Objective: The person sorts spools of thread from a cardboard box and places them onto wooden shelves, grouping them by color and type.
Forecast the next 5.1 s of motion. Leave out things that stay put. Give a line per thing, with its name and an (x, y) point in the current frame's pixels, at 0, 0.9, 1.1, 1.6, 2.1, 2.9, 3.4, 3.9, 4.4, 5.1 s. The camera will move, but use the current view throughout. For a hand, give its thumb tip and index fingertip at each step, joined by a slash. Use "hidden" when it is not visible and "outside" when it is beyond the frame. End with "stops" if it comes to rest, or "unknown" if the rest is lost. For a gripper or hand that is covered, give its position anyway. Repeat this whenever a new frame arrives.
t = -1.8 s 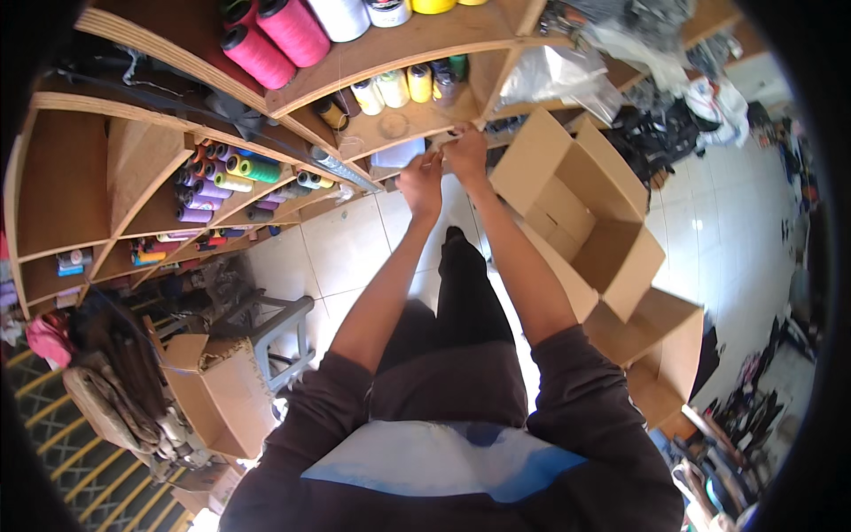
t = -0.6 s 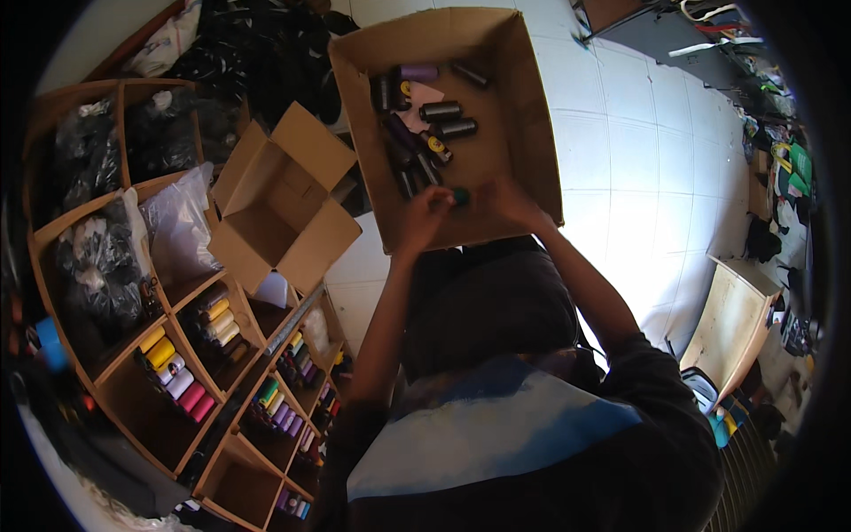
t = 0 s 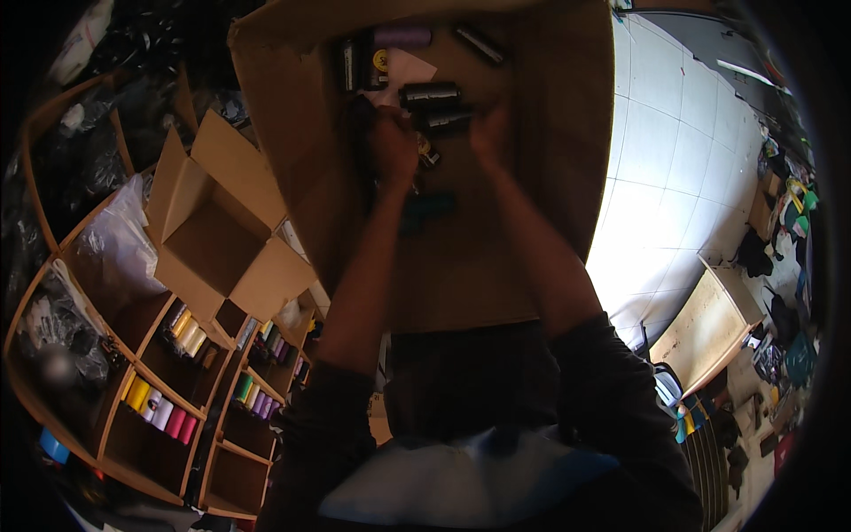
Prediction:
light purple thread spool: (402, 37) (410, 85) (363, 206) (264, 420) (259, 381) (213, 352) stops
grey-brown thread spool: (480, 44) (472, 65) (459, 109) (276, 396) (262, 362) (205, 339) (208, 339) (207, 347) stops
left hand: (408, 121)/(401, 109) (428, 113)/(406, 89) (387, 239)/(338, 193) (276, 410)/(254, 405) (263, 367)/(253, 371) (218, 337)/(219, 343) (225, 339)/(225, 342) (292, 347)/(291, 344) (404, 411)/(392, 415) (426, 102)/(428, 74)
right hand: (474, 104)/(490, 90) (466, 74)/(491, 60) (456, 146)/(467, 93) (296, 396)/(273, 375) (275, 358)/(259, 343) (217, 330)/(204, 325) (222, 327)/(208, 323) (293, 347)/(289, 343) (402, 403)/(389, 393) (453, 104)/(460, 107)

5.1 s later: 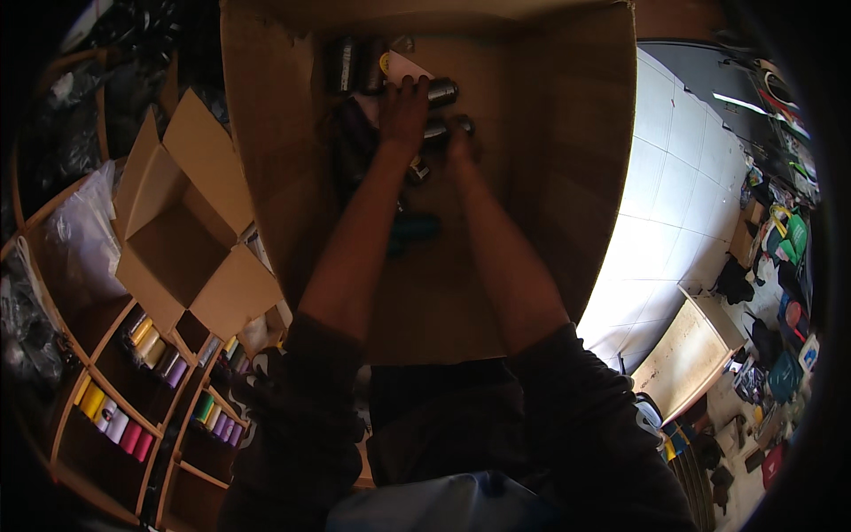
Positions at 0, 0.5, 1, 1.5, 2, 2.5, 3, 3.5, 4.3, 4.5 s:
grey thread spool: (433, 92) (367, 131) (190, 442) (224, 385) (156, 347) stops
grey thread spool: (448, 129) (555, 126) (204, 419) (212, 381) (150, 335) (149, 330) (148, 338) stops
left hand: (416, 112)/(421, 82) (423, 155)/(326, 93) (197, 451)/(172, 426) (226, 389)/(222, 378) (158, 342)/(152, 357) (160, 341)/(157, 357) (169, 341)/(169, 347) (269, 405)/(267, 400) (407, 224)/(388, 201) (391, 200)/(361, 183)
right hand: (442, 120)/(448, 125) (589, 121)/(563, 86) (197, 428)/(188, 380) (219, 382)/(208, 357) (162, 334)/(142, 323) (167, 321)/(148, 311) (169, 321)/(155, 314) (282, 431)/(281, 423) (429, 221)/(432, 211) (406, 223)/(411, 212)

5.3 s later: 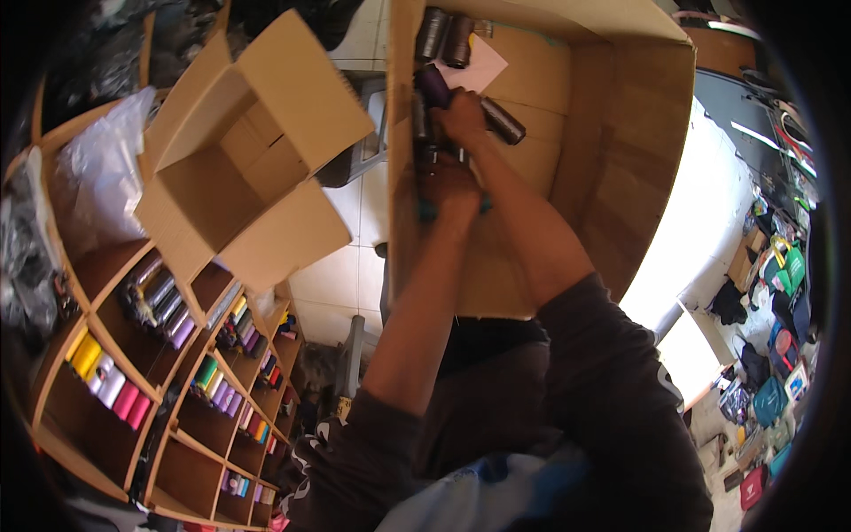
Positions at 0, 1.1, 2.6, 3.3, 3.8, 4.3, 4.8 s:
dark purple thread spool: (435, 88) (158, 257) (143, 253) (144, 261) stops
left hand: (467, 176)/(442, 162) (364, 353)/(366, 349) (182, 242)/(161, 249) (339, 364)/(314, 357) (503, 227)/(495, 198) (493, 152)/(487, 146) (511, 133)/(498, 120)
right hand: (438, 112)/(455, 98) (163, 263)/(151, 246) (161, 243)/(164, 238) (317, 363)/(306, 350) (498, 201)/(491, 195) (492, 126)/(503, 117) (510, 117)/(519, 107)

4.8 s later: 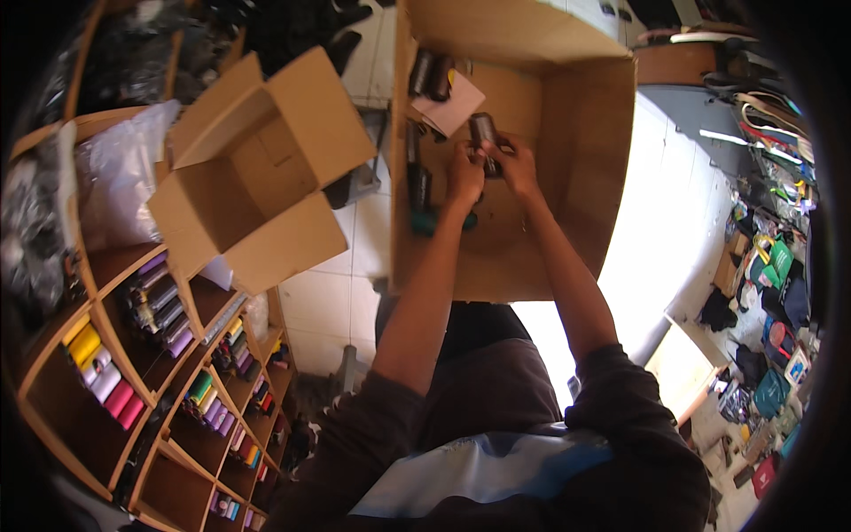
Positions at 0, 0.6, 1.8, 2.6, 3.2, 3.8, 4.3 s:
brown thread spool with yellow label: (485, 142) (258, 401) (146, 440) (119, 420) (110, 411) (126, 448) (124, 447)
left hand: (488, 155)/(477, 145) (296, 395)/(261, 384) (153, 431)/(148, 434) (124, 404)/(122, 412) (117, 399)/(112, 408) (131, 428)/(129, 428) (225, 441)/(214, 439)
right hand: (487, 141)/(496, 134) (280, 417)/(253, 377) (153, 435)/(144, 428) (126, 417)/(117, 410) (118, 405)/(107, 398) (138, 442)/(129, 431) (230, 447)/(215, 433)

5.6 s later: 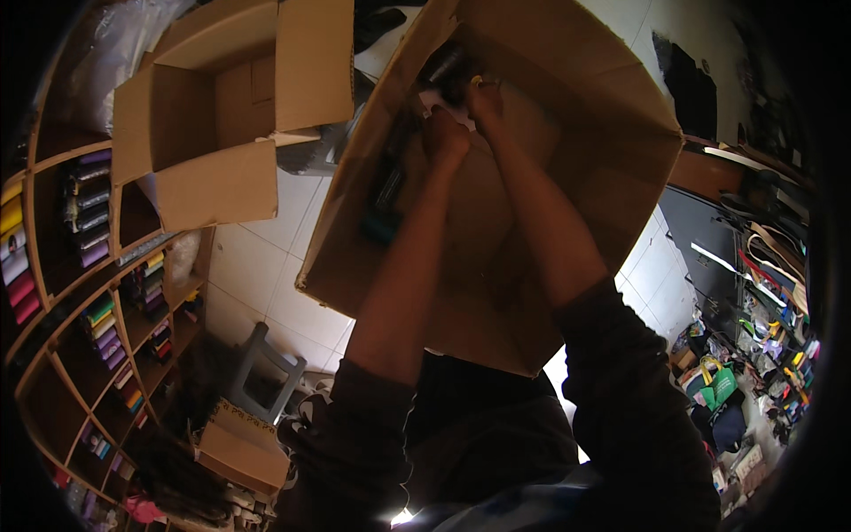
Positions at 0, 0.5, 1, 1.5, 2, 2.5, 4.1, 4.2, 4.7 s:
brown thread spool with yellow label: (468, 85) (480, 83) (485, 128) (371, 338) (183, 468) (149, 456) (17, 320) stops
left hand: (463, 123)/(448, 115) (454, 123)/(440, 98) (475, 121)/(455, 95) (382, 343)/(363, 299) (206, 458)/(184, 439) (162, 450)/(151, 438) (25, 306)/(21, 310) (26, 311)/(22, 315) (30, 308)/(24, 303)
right hand: (456, 85)/(469, 89) (465, 94)/(488, 91) (489, 159)/(501, 131) (390, 354)/(392, 288) (216, 458)/(182, 436) (170, 442)/(144, 429) (25, 316)/(23, 302) (23, 313)/(22, 299) (32, 307)/(25, 300)

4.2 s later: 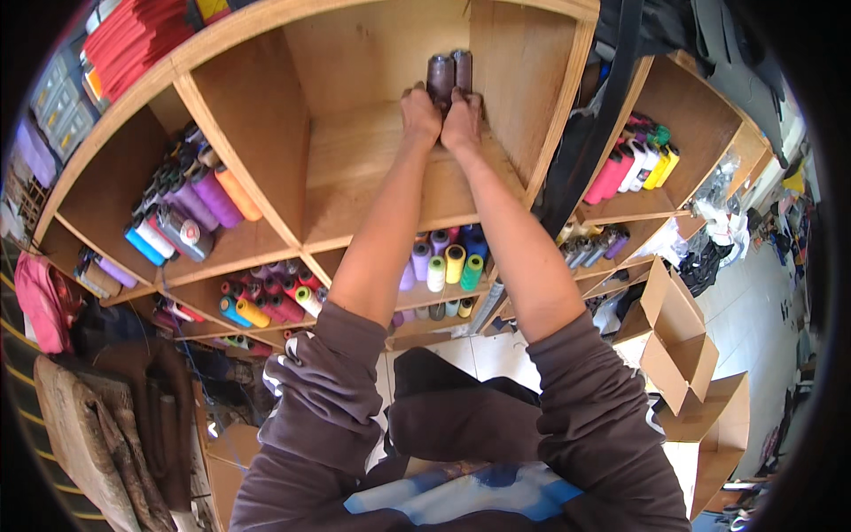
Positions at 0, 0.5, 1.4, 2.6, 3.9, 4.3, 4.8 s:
dark grey thread spool: (687, 404) (687, 404) (687, 404) (687, 404) (689, 414) (691, 416) (701, 447)
left hand: (435, 95)/(427, 82) (439, 108)/(441, 93) (546, 349)/(548, 341) (700, 504)/(697, 499) (668, 436)/(667, 433) (669, 434)/(668, 424) (690, 460)/(695, 443)
right hand: (456, 93)/(458, 94) (447, 115)/(445, 97) (550, 354)/(554, 333) (686, 504)/(693, 493) (683, 415)/(686, 406) (688, 421)/(696, 412) (699, 454)/(701, 447)

